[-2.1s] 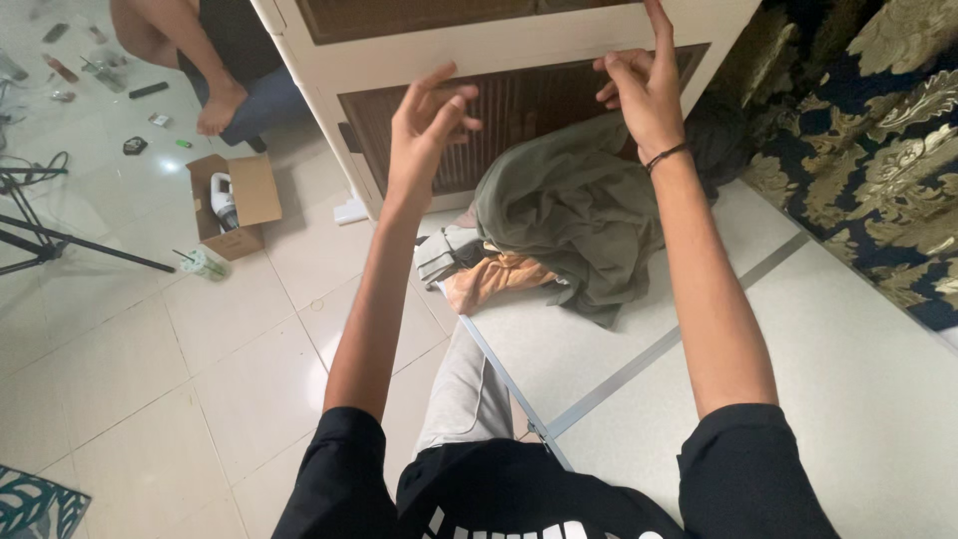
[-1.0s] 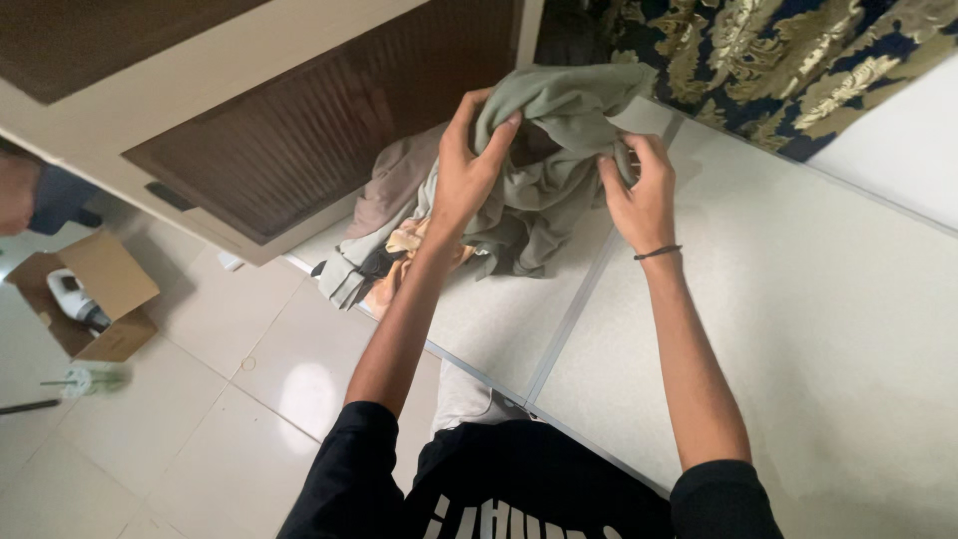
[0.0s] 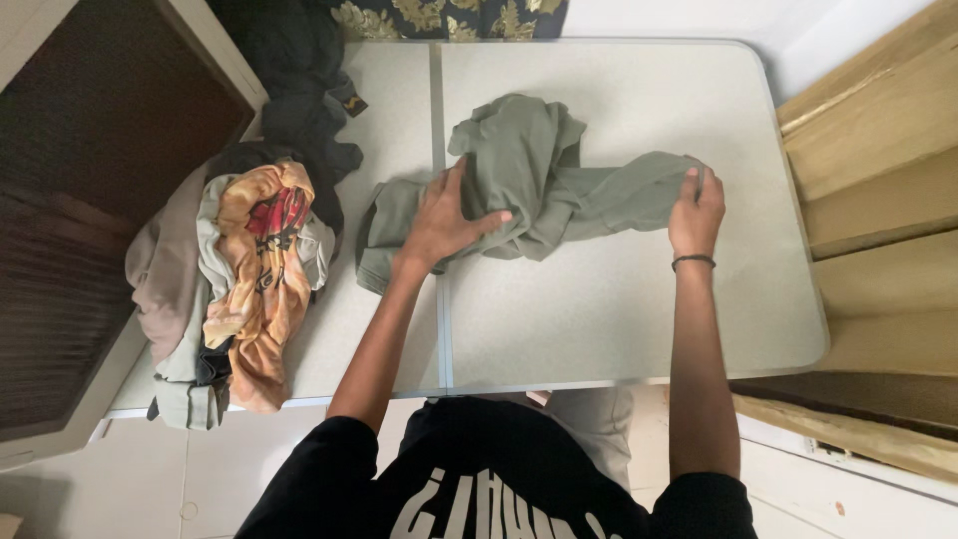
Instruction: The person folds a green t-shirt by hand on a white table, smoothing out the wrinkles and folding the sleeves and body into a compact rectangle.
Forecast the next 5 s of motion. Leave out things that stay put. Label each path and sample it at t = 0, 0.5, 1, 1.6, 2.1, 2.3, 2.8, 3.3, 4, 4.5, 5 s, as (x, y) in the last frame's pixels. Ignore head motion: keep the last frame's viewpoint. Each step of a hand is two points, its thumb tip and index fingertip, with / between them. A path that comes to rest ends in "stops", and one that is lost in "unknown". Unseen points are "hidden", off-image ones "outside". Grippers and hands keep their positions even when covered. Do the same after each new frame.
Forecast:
green t-shirt: (521, 187) (499, 190) (518, 189) (525, 198) (544, 228) (543, 232) (539, 224) (536, 238) (548, 231) (527, 223) (527, 229)
left hand: (505, 222)/(457, 164) (451, 171)/(464, 164) (374, 188)/(338, 148) (414, 259)/(396, 270) (458, 182)/(455, 169) (486, 171)/(491, 142) (440, 179)/(419, 139) (409, 221)/(389, 191) (394, 217)/(389, 189) (397, 225)/(363, 188) (380, 258)/(349, 253)
right hand: (691, 172)/(690, 165) (545, 223)/(560, 180) (637, 196)/(641, 171) (640, 199)/(645, 178) (657, 187)/(658, 181) (662, 181)/(668, 172) (651, 193)/(678, 169) (656, 182)/(685, 156) (665, 98)/(683, 89) (577, 173)/(591, 146) (610, 258)/(629, 253)

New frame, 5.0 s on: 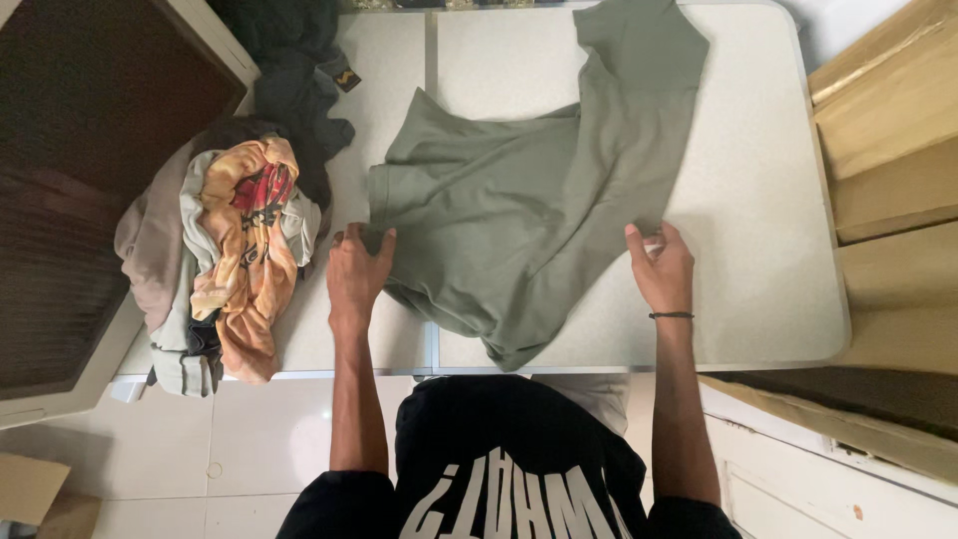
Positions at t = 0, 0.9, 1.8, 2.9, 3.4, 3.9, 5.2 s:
green t-shirt: (542, 202) (535, 218) (555, 226) (541, 189) (536, 184) (548, 186) (552, 205)
left hand: (391, 233)/(360, 229) (411, 277)/(382, 216) (395, 219)/(379, 198) (464, 109)/(442, 70) (610, 257)/(606, 230) (607, 280)/(623, 270) (646, 299)/(638, 291)
right hand: (629, 232)/(649, 227) (650, 224)/(626, 203) (735, 245)/(760, 228) (679, 210)/(731, 205) (702, 220)/(718, 211) (730, 197)/(772, 141) (775, 263)/(808, 238)

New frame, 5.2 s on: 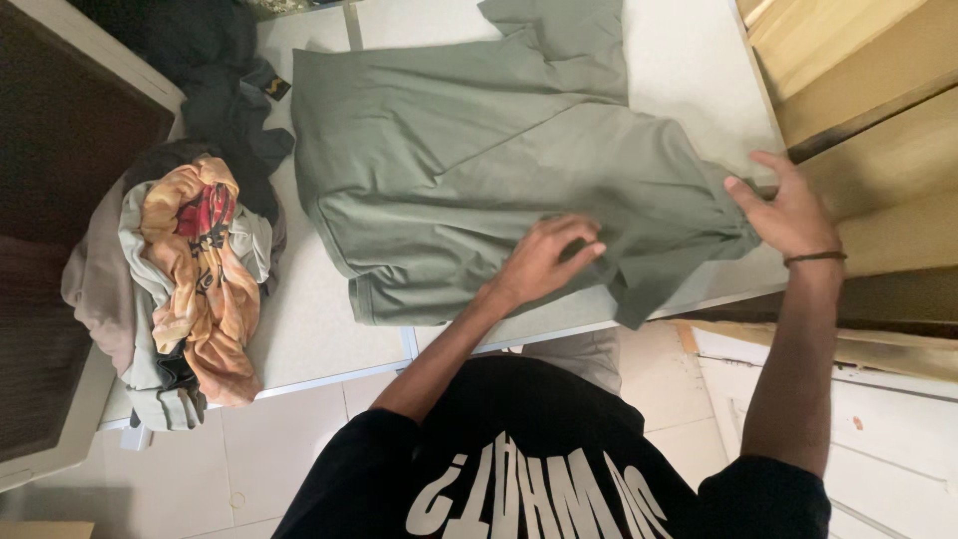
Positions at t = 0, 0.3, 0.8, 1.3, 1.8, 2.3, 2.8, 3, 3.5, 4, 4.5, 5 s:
green t-shirt: (501, 172) (502, 174) (501, 189) (503, 188) (505, 203) (492, 195) (538, 193) (539, 191) (541, 197) (541, 188) (540, 186) (538, 179)
left hand: (600, 250)/(593, 243) (570, 288)/(578, 251) (487, 306)/(482, 253) (438, 266)/(419, 218) (483, 233)/(473, 182) (639, 138)/(684, 117) (656, 77)/(663, 73) (639, 81)/(655, 61) (681, 116)/(683, 94) (673, 116)/(692, 93) (627, 42)/(626, 12) (596, 25)/outside
right hand: (730, 191)/(761, 159) (714, 226)/(750, 172) (725, 295)/(769, 237) (654, 199)/(680, 162) (677, 205)/(678, 199) (681, 231)/(671, 221) (772, 187)/(783, 171) (767, 191)/(779, 164) (723, 190)/(744, 174) (746, 165)/(770, 149) (749, 162)/(767, 137) (655, 107)/(696, 69)

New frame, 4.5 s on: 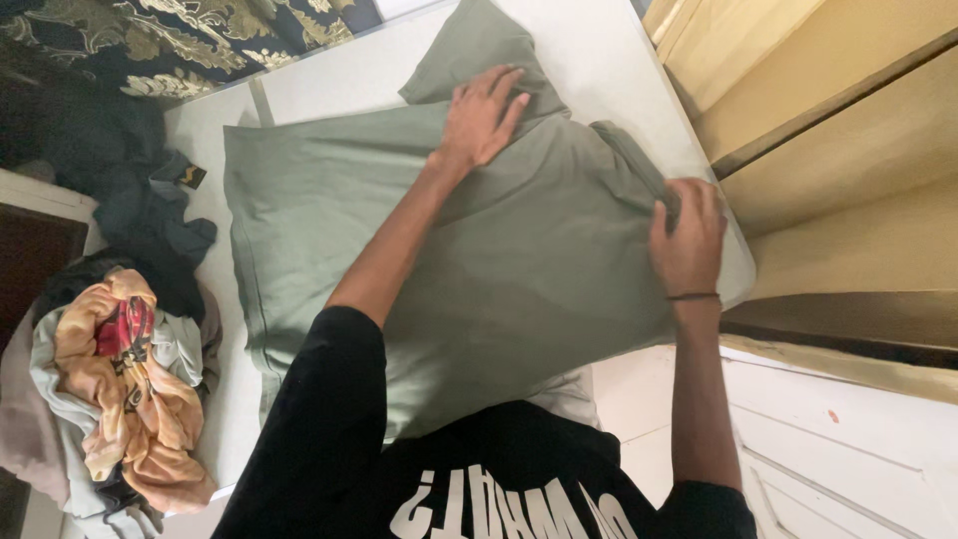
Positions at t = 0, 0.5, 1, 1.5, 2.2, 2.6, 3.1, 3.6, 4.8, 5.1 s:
green t-shirt: (464, 255) (467, 240) (473, 233) (469, 244) (459, 252) (454, 255) (434, 250) (436, 267) (453, 262) (460, 252)
left hand: (524, 102)/(519, 71) (496, 82)/(479, 41) (467, 151)/(460, 106) (314, 179)/(284, 148) (290, 194)/(249, 161) (301, 263)/(264, 230) (271, 293)/(237, 265) (298, 352)/(264, 320) (417, 249)/(397, 203) (338, 200)/(312, 163)
right hand: (659, 209)/(670, 183) (564, 159)/(597, 117) (552, 161)/(596, 115) (602, 134)/(648, 112) (596, 140)/(617, 103) (569, 151)/(595, 108) (585, 179)/(589, 155) (605, 241)/(630, 204) (467, 207)/(473, 163) (548, 155)/(566, 116)

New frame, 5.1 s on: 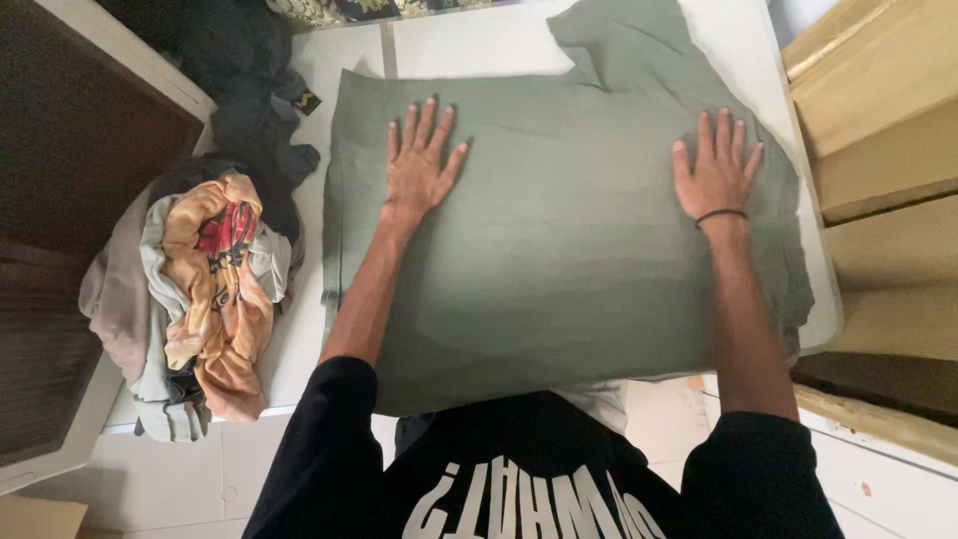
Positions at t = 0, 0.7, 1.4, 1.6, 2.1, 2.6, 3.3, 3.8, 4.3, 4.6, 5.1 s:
left hand: (463, 146)/(449, 105) (369, 88)/(352, 73) (344, 55)/(332, 38) (442, 122)/(420, 84) (423, 125)/(402, 85) (534, 166)/(523, 120) (410, 140)/(386, 106) (409, 172)/(383, 131) (482, 243)/(473, 195) (409, 225)/(386, 184) (474, 236)/(460, 189)
right hand: (677, 150)/(704, 117) (661, 127)/(691, 94) (664, 132)/(695, 100) (664, 130)/(695, 96) (671, 126)/(711, 92) (572, 146)/(593, 106) (740, 128)/(752, 102) (723, 158)/(755, 123) (582, 225)/(598, 179) (700, 186)/(735, 154) (609, 212)/(632, 173)

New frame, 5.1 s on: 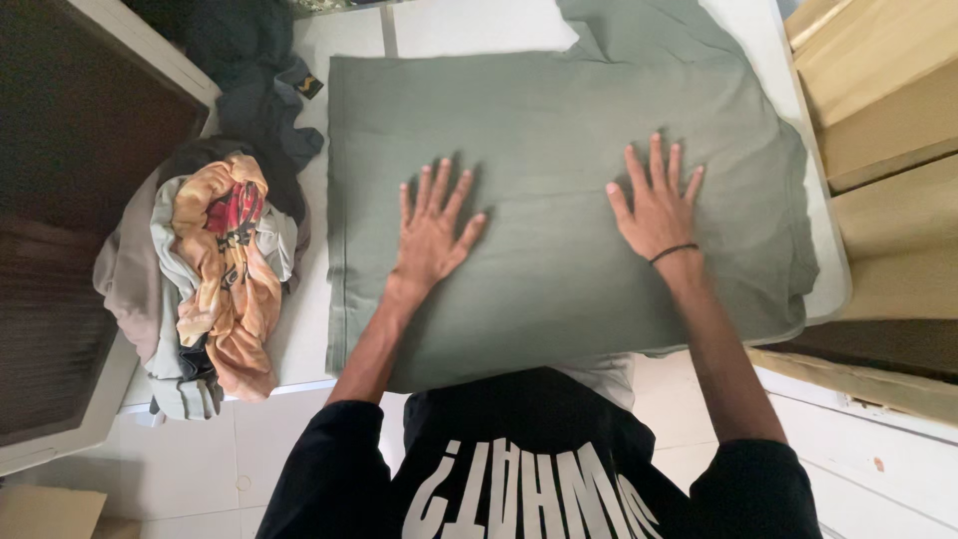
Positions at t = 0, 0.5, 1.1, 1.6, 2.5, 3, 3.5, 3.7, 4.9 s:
left hand: (477, 217)/(462, 170) (440, 188)/(417, 148) (524, 147)/(511, 103) (453, 106)/(434, 64) (618, 125)/(620, 79) (619, 123)/(618, 78) (557, 116)/(545, 69) (438, 99)/(415, 59) (416, 173)/(389, 135)
right hand: (613, 190)/(635, 150) (718, 159)/(767, 125) (633, 133)/(653, 93) (621, 136)/(644, 95) (628, 134)/(655, 93) (677, 102)/(705, 74) (652, 109)/(677, 73) (650, 108)/(675, 72) (725, 163)/(761, 131)

